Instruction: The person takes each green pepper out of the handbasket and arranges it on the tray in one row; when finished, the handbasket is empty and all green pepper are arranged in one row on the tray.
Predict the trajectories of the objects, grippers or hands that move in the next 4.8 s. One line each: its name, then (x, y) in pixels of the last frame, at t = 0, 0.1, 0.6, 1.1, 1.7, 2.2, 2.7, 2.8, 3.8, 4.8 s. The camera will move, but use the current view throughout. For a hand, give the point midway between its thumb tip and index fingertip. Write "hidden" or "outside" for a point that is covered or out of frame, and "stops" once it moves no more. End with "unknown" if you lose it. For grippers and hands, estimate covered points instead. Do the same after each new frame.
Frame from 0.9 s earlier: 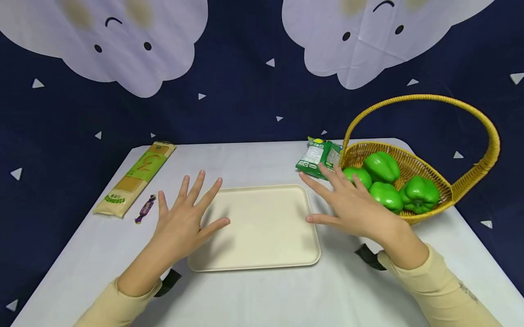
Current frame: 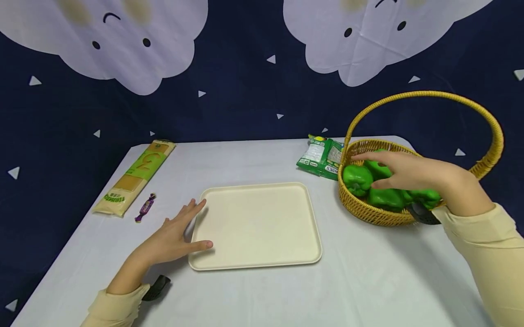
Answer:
left hand: (209, 221) (209, 225) (206, 235) stops

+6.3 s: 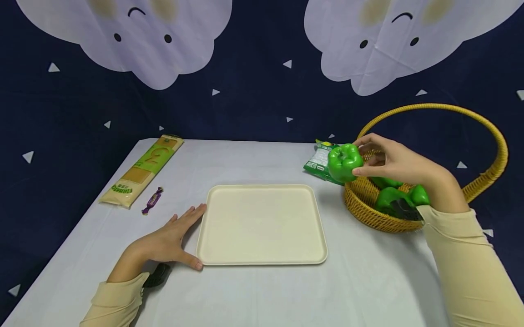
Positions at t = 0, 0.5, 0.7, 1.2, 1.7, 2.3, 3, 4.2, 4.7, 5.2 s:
green bell pepper: (346, 163) (311, 161) (298, 161) (273, 168) (256, 182) (237, 197) (223, 204) (217, 207) stops
right hand: (354, 158) (321, 158) (308, 160) (282, 166) (262, 177) (244, 195) (231, 203) (223, 205) stops

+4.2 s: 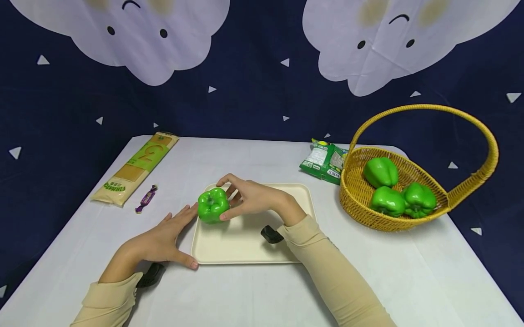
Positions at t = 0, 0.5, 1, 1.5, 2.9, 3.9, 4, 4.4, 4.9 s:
right hand: (219, 204) (219, 205) (218, 204) (231, 194) (342, 175) (389, 191) (391, 192) (394, 196) (393, 196)

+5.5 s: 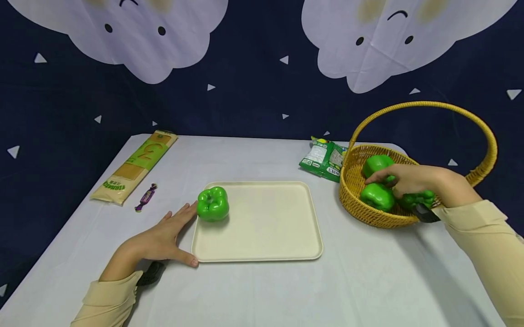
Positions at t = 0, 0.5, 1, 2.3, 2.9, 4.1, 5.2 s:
green bell pepper: (377, 196) (372, 195) (367, 193) (367, 191) (366, 189) (358, 174) (317, 170)
right hand: (384, 190) (379, 192) (372, 194) (366, 193) (367, 191) (362, 173) (321, 170)

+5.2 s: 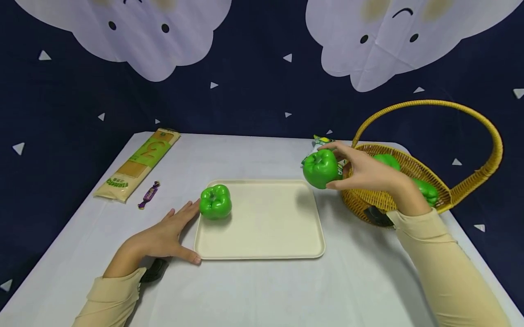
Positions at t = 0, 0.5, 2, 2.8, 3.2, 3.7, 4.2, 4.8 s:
green bell pepper: (320, 169) (302, 173) (261, 193) (252, 198) stops
right hand: (324, 168) (306, 174) (265, 194) (255, 200) (254, 200) (253, 200) (253, 200) (256, 196)

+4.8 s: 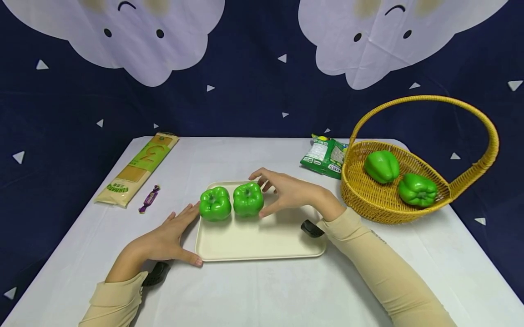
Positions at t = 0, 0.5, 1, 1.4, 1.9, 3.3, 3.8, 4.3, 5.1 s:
right hand: (255, 196) (276, 181) (311, 165) (338, 157) (363, 150) (377, 155) (375, 157) stops

